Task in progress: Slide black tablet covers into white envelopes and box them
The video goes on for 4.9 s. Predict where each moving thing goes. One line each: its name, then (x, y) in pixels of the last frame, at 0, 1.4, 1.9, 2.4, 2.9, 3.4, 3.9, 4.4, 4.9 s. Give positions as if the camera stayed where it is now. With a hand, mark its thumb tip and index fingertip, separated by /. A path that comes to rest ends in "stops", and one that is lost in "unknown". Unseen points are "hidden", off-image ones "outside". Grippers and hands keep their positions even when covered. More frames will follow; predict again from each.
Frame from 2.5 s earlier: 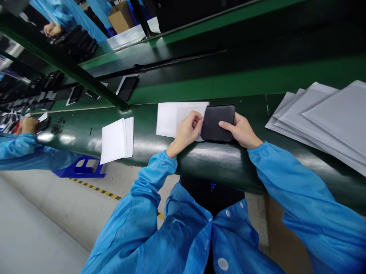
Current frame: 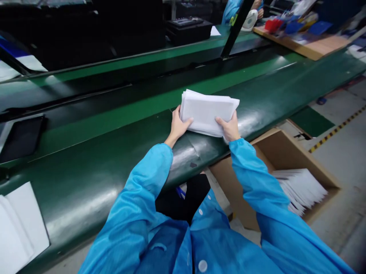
white envelope: (208, 111) (203, 116) (210, 116) (218, 115) stops
stack of filled white envelopes: (207, 116) (216, 119) stops
black tablet cover: (23, 138) (23, 138) (23, 138) (23, 138) (23, 134) (72, 130) (137, 124) stops
white envelope: (7, 132) (7, 132) (7, 132) (7, 132) (3, 132) (40, 133) (93, 161) (113, 164) (104, 160)
left hand: (192, 118)/(181, 104) (196, 117)/(183, 109) (117, 124)/(115, 119) (47, 141)/(32, 141) (45, 135)/(40, 136) (110, 137)/(95, 136) (107, 175)/(83, 173) (123, 189)/(128, 178) (118, 169)/(121, 174)
right hand: (214, 117)/(224, 107) (217, 125)/(217, 116) unknown

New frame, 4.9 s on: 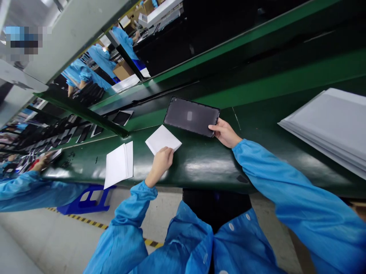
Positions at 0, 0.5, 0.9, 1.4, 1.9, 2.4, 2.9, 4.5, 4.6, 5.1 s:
black tablet cover: (192, 117) (195, 119) (195, 120) (195, 125) (196, 131) hidden hidden hidden hidden hidden
white envelope: (163, 142) (158, 141) (161, 138) (161, 139) (176, 140) (187, 143) (190, 135) (321, 122) stops
black tablet cover: (121, 118) (121, 118) (121, 118) (121, 118) (121, 118) (121, 118) (121, 118) (121, 118) (121, 118) (140, 110)
white envelope: (128, 115) (128, 115) (128, 115) (128, 115) (128, 115) (128, 115) (128, 115) (128, 115) (128, 115) (146, 106)
left hand: (172, 151)/(173, 156) (173, 133)/(169, 139) (173, 135)/(172, 133) (173, 130)/(171, 127) (192, 131)/(192, 127) (195, 135)/(193, 131) (176, 134)/(171, 132) (145, 125)/(141, 121) (145, 123)/(141, 119) (145, 110)/(146, 114)
right hand: (206, 128)/(206, 119) (205, 128)/(207, 120) (205, 128)/(207, 118) (204, 128)/(206, 124) (203, 131)/(200, 133) (201, 136)/(209, 128) (210, 119)/(205, 120) (249, 141)/(245, 140) (229, 141)/(225, 141) (188, 134)/(188, 134)

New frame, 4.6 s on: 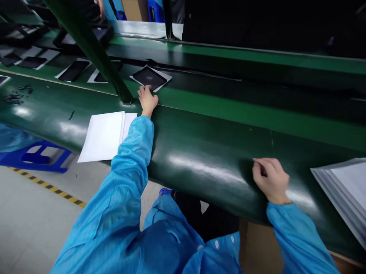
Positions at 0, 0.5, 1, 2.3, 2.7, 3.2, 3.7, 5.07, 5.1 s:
black tablet cover: (149, 78) (159, 71) (247, 119) (263, 137) (267, 138) (261, 142) (260, 145) hidden hidden
white envelope: (159, 79) (167, 71) (258, 125) (178, 126) (190, 143) (191, 139) (198, 135) (229, 148) (231, 149)
left hand: (157, 96)/(154, 88) (167, 78)/(164, 85) (220, 137)/(216, 135) (174, 138)/(163, 143) (189, 146)/(187, 146) (190, 141)/(183, 149) (199, 131)/(190, 141) (193, 153)/(210, 146) (193, 153)/(211, 147)
right hand: (258, 164)/(252, 162) (216, 136)/(215, 136) (229, 132)/(229, 129) (261, 138)/(253, 132) (263, 136)/(253, 131) (256, 140)/(248, 132) (253, 139)/(245, 129) (239, 140)/(235, 137) (238, 141)/(234, 138)

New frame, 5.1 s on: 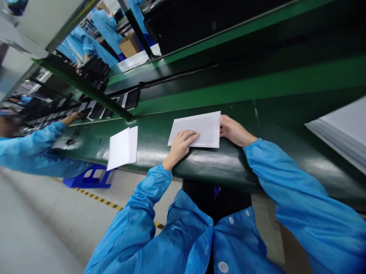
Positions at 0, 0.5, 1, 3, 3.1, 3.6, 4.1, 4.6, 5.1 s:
stack of filled white envelopes: (344, 132) (344, 132) outside hidden hidden outside hidden hidden hidden
white envelope: (195, 130) outside outside hidden hidden hidden hidden hidden hidden
black tablet cover: (132, 99) (132, 99) (132, 99) (132, 99) (132, 99) (132, 99) (132, 99) (132, 99) (113, 103)
left hand: (184, 145)/(197, 135) (202, 134)/(202, 122) (318, 127)/(305, 108) outside outside outside (258, 130)/(269, 133) (147, 109)/(147, 106) (152, 101)/(155, 105)
right hand: (209, 122)/(211, 121) outside unknown

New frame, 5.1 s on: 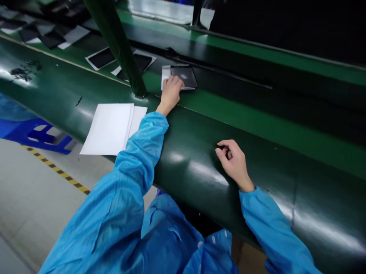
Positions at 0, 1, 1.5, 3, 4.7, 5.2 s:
black tablet cover: (184, 77) (266, 146) (274, 157) (267, 150) hidden hidden
white envelope: (167, 76) (233, 143) (227, 156) (193, 133) (234, 157) (318, 200)
left hand: (186, 86)/(184, 91) (220, 155)/(217, 158) (239, 152)/(227, 150) (216, 135)/(206, 135) (205, 135)/(208, 133) (158, 97)/(163, 89)
right hand: (218, 147)/(218, 145) (254, 155)/(255, 152) (285, 163)/(273, 158) (264, 162)/(262, 147) (272, 166)/(276, 159) unknown

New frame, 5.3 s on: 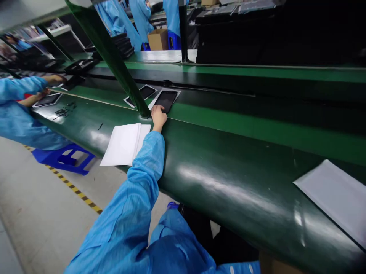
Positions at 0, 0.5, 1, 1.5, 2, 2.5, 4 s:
black tablet cover: (165, 100) (165, 99) (176, 95) (248, 150) (267, 179) (287, 182) (301, 186)
white envelope: (157, 100) (158, 99) (165, 96) (202, 138) (209, 150) (210, 167) (191, 153)
left hand: (161, 115)/(164, 110) (167, 116)/(169, 113) (169, 116)/(172, 116) (213, 158)/(213, 157) (186, 168)/(198, 166) (204, 180)/(203, 185) (202, 145)/(199, 152)

